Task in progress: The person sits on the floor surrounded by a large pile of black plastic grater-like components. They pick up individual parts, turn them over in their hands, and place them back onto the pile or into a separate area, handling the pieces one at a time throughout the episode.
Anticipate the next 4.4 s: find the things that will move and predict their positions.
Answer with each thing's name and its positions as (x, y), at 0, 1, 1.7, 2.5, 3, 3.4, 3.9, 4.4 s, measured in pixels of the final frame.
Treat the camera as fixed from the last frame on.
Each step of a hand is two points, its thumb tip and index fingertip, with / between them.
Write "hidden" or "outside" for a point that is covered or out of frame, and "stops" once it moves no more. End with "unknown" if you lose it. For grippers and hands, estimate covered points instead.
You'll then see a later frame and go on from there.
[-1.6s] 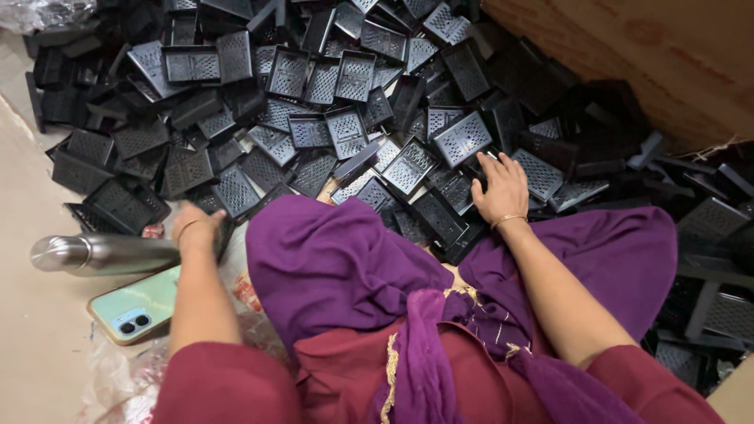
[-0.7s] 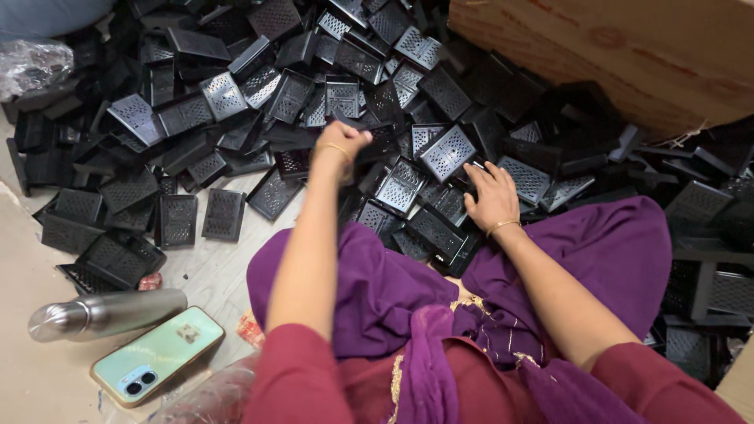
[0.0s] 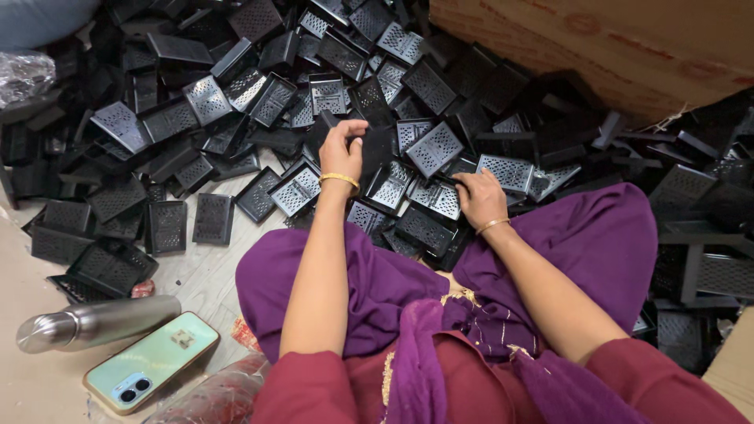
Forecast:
black plastic grater cover: (443, 198) (476, 171) (473, 170) (409, 125) (400, 133) (404, 137) stops
black perforated grater tray: hidden hidden (292, 121) (387, 142) (393, 141) (398, 143) (395, 141) (400, 145)
black perforated grater tray: (372, 146) (355, 153) (355, 153) hidden hidden hidden hidden hidden
left hand: (359, 141)/(362, 125) (272, 136)/(271, 129) (295, 126)/(265, 115) (379, 131)/(388, 121) (389, 134)/(398, 122) (394, 134)/(398, 121) (389, 131)/(385, 113) (388, 130)/(392, 126)
right hand: (457, 184)/(455, 176) (478, 165)/(465, 162) (476, 169)/(466, 150) (414, 149)/(421, 118) (415, 153)/(415, 120) (414, 170)/(414, 127) (417, 163)/(424, 132) (422, 163)/(426, 137)

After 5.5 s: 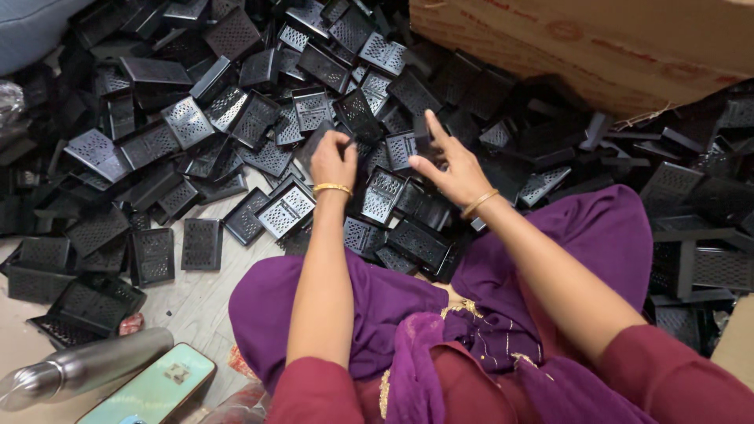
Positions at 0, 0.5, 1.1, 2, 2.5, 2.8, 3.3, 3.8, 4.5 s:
black plastic grater cover: (425, 139) (402, 139) (391, 151) (382, 152) (373, 147) (375, 151) (399, 174) (433, 158) (427, 164)
black perforated grater tray: (318, 147) (379, 159) (383, 156) (378, 160) (369, 154) (368, 158) (392, 177) (417, 167) (416, 170)
left hand: (356, 145)/(347, 141) (374, 141)/(368, 126) (377, 144)/(371, 116) (360, 140)/(365, 126) (336, 135)/(347, 130) (341, 139)/(366, 145) (377, 151)/(397, 162) (431, 196)/(419, 136) (431, 200)/(417, 138)
right hand: (413, 168)/(430, 116) (398, 168)/(408, 116) (396, 170)/(397, 128) (397, 175)/(396, 145) (401, 174)/(398, 144) (404, 171)/(401, 149) (407, 206)/(395, 135) (437, 187)/(431, 128) (433, 189)/(424, 134)

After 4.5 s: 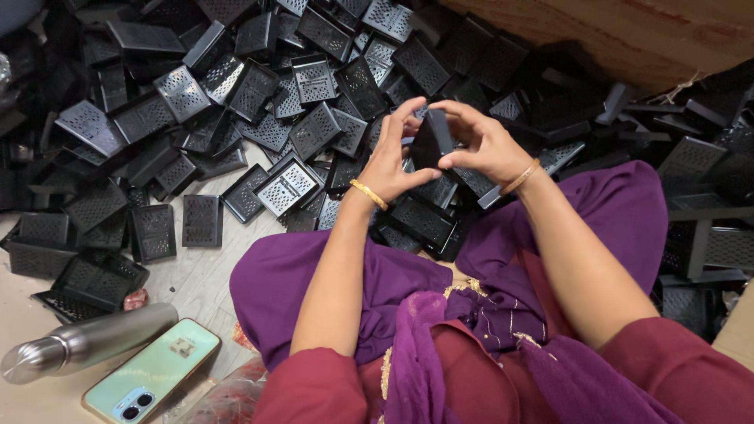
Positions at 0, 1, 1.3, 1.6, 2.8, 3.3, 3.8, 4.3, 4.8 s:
black plastic grater cover: (436, 137) (436, 135) (444, 144) (420, 139) (405, 122) (396, 119) (396, 119) hidden hidden
black perforated grater tray: (424, 144) (417, 144) (410, 161) (396, 143) (398, 128) (392, 126) (393, 127) hidden hidden
black plastic grater cover: hidden hidden hidden hidden (345, 129) (346, 129) (346, 129) (346, 129) (429, 142)
left hand: (439, 176)/(426, 109) (426, 159)/(405, 101) (421, 140)/(412, 110) (389, 128)/(388, 94) (386, 110)/(380, 79) (366, 104)/(374, 89) (357, 105)/(367, 93) (327, 119)/(325, 115) (416, 146)/(426, 142)
right hand: (442, 165)/(433, 104) (449, 159)/(441, 97) (441, 161)/(453, 84) (433, 153)/(437, 93) (404, 141)/(410, 100) (409, 153)/(418, 118) (418, 147)/(424, 123) (540, 20)/(541, 6) (427, 154)/(432, 123)

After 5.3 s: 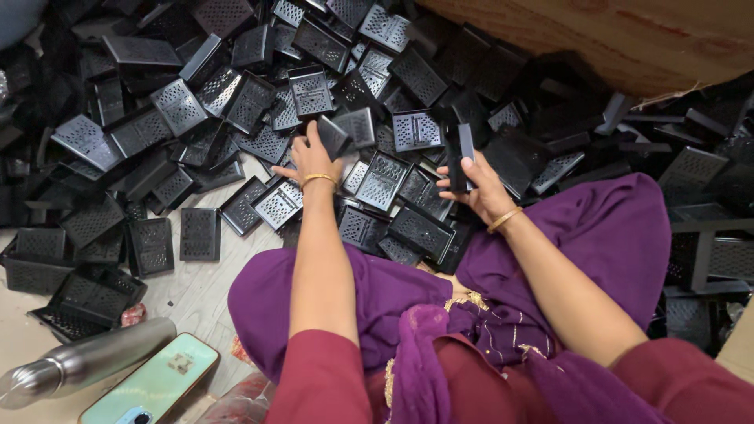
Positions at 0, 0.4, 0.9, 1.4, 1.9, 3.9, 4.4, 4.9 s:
black plastic grater cover: (461, 157) (466, 153) (466, 153) (473, 157) (473, 152) (568, 6) hidden hidden
black perforated grater tray: (332, 137) (431, 182) hidden hidden hidden hidden hidden hidden
black perforated grater tray: hidden hidden hidden hidden (355, 114) (565, 10) hidden hidden
left hand: (347, 162)/(310, 116) (350, 132)/(332, 100) (325, 153)/(319, 139) (300, 138)/(282, 132) (355, 128)/(342, 118) (333, 117)/(328, 115) (285, 143)/(264, 132) (264, 117)/(255, 112)
right hand: (467, 159)/(457, 147) (479, 157)/(463, 149) (479, 155)/(458, 155) (491, 154)/(455, 163) (494, 150)/(457, 154) (584, 25)/(568, 24) (442, 190)/(446, 167) (443, 192)/(446, 175)

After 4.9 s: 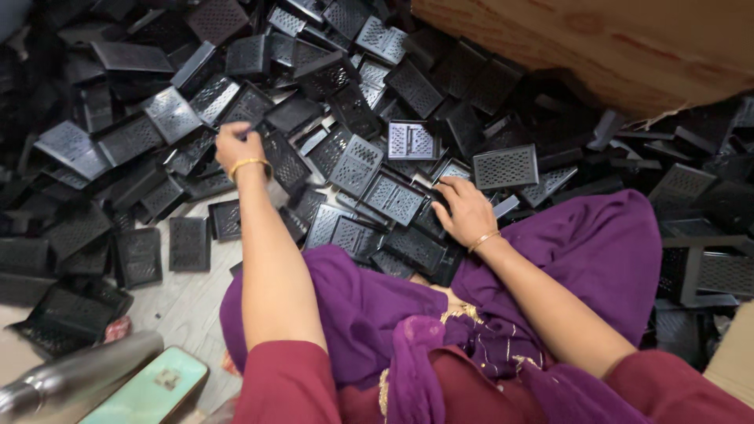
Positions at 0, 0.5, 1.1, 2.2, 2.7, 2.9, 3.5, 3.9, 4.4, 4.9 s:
black plastic grater cover: (394, 197) (394, 197) (394, 197) (394, 197) (394, 197) (388, 197) (393, 183) (391, 187) (384, 187) (367, 182)
black perforated grater tray: hidden hidden hidden hidden hidden (295, 194) (358, 187) (368, 190) (368, 194) (359, 195)
left hand: (252, 127)/(244, 122) (183, 305)/(196, 299) (230, 330)/(220, 339) (267, 215)/(248, 216) (286, 193)/(276, 190) (296, 192)/(278, 187) (368, 212)/(351, 162) (372, 217)/(363, 160) (363, 211)/(362, 168) (331, 179)/(356, 176)
right hand: (435, 205)/(437, 187) (438, 204)/(442, 187) (439, 200)/(441, 184) (441, 202)/(443, 185) (437, 198)/(437, 174) (399, 226)/(397, 203) (408, 185)/(395, 161) (382, 236)/(383, 162) (382, 237)/(378, 172) (392, 220)/(382, 187)

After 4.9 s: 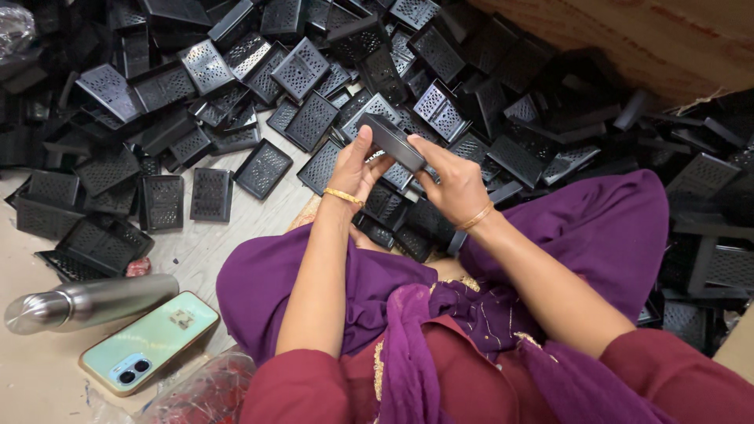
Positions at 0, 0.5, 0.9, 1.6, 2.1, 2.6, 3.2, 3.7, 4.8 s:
left hand: (362, 129)/(385, 133) (277, 189)/(269, 179) (308, 276)/(301, 268) (322, 282)/(314, 269) (335, 269)/(327, 255) (301, 193)/(299, 187) (343, 290)/(338, 282) (330, 282)/(322, 275) (306, 197)/(265, 186)
right hand: (418, 172)/(412, 136) outside (493, 176)/(489, 167) (498, 171)/(493, 161) (498, 172)/(493, 163) (486, 172)/(484, 165) (488, 169)/(485, 162) (489, 171)/(485, 164) (484, 177)/(482, 169)

